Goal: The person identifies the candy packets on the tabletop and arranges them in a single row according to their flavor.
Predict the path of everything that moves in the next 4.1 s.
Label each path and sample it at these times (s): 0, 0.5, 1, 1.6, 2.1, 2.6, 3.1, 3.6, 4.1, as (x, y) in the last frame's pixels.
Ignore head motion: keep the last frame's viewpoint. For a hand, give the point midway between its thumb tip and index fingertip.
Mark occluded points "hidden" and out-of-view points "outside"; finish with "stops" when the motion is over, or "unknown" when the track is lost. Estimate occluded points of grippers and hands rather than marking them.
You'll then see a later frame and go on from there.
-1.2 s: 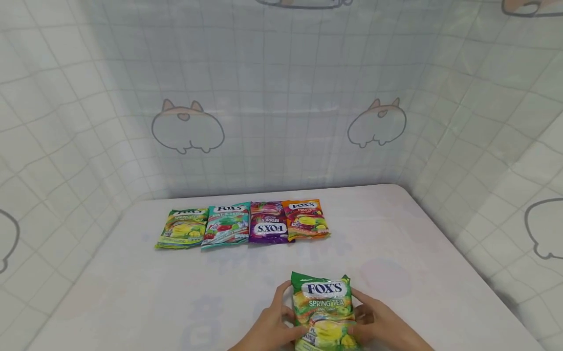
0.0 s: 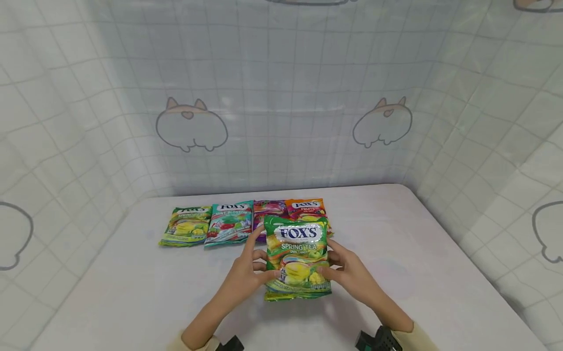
green Fox's Spring Tea candy packet: (297, 258) (293, 255) (292, 255) (295, 256) (317, 250) (339, 237) (347, 223) (346, 217) (345, 218)
left hand: (265, 250) (260, 248) (260, 247) (263, 248) (289, 240) (312, 230) (322, 221) (322, 215) (325, 219)
right hand: (309, 254) (306, 249) (305, 250) (305, 253) (327, 250) (349, 235) (357, 222) (357, 216) (357, 217)

